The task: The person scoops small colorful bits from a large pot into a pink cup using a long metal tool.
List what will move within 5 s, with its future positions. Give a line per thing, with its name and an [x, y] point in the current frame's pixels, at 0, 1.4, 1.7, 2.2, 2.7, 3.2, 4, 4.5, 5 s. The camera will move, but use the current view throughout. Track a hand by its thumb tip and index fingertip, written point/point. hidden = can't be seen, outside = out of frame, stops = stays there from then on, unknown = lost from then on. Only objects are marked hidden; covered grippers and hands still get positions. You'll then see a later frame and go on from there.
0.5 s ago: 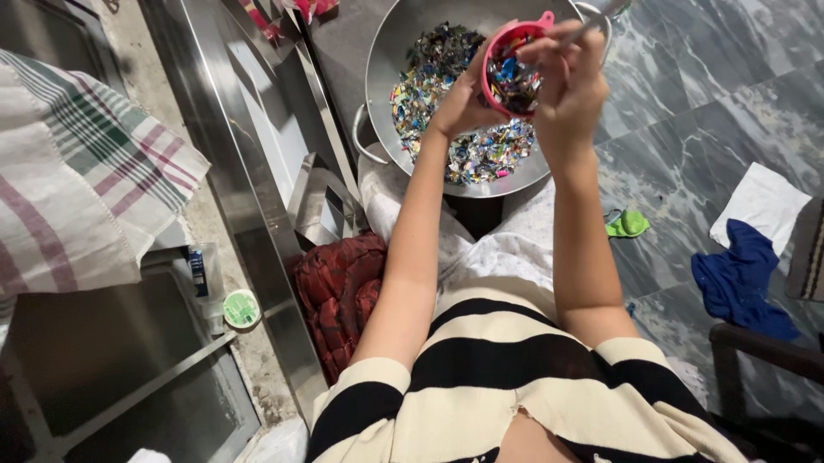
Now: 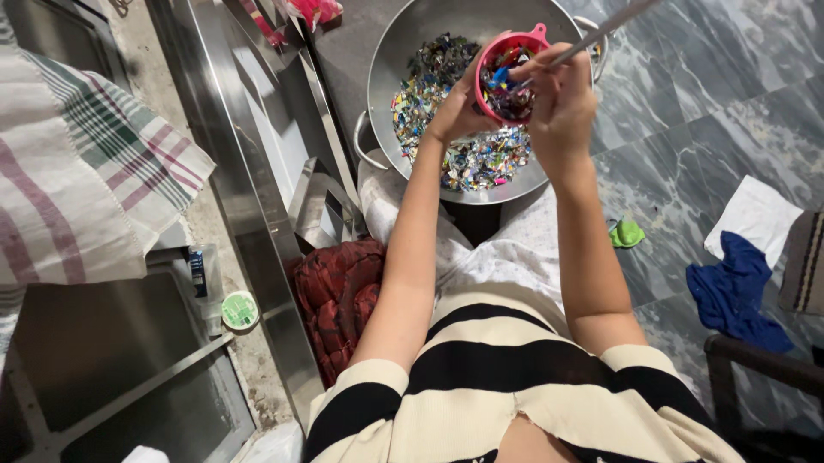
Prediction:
long metal rod: [586, 42] [574, 27] [635, 32] [625, 29] [595, 31] [617, 34] [564, 23] [563, 27] [602, 21]
left hand: [504, 137]/[494, 41] [498, 136]/[482, 45] stops
right hand: [549, 61]/[549, 56] [544, 41]/[544, 36] [580, 44]/[584, 35] [575, 44]/[577, 34] [548, 52]/[549, 46] [561, 49]/[560, 44] [534, 44]/[531, 39] [530, 53]/[529, 44] [555, 32]/[557, 26]

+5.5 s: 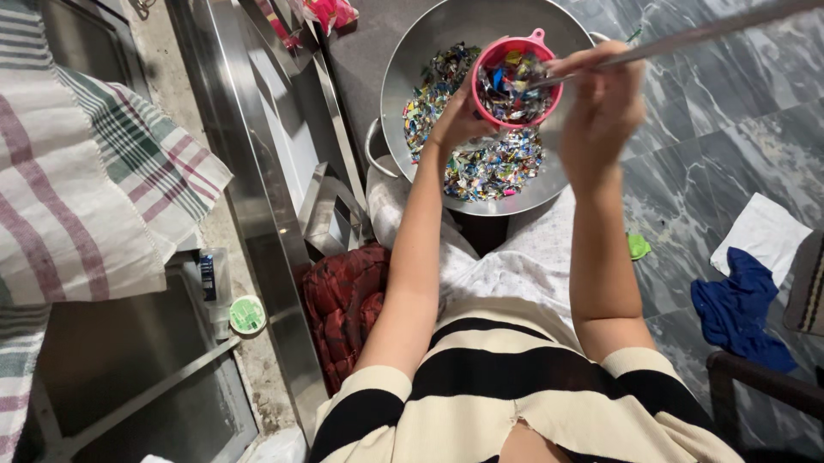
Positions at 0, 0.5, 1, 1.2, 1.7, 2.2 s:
long metal rod: [646, 50] [629, 47] [607, 42] [566, 37] [573, 35] [573, 32]
right hand: [587, 62]/[588, 54] [579, 60]/[576, 55] [566, 57]/[563, 53] [537, 68]/[535, 59] [540, 79]/[533, 62] [544, 57]/[537, 52]

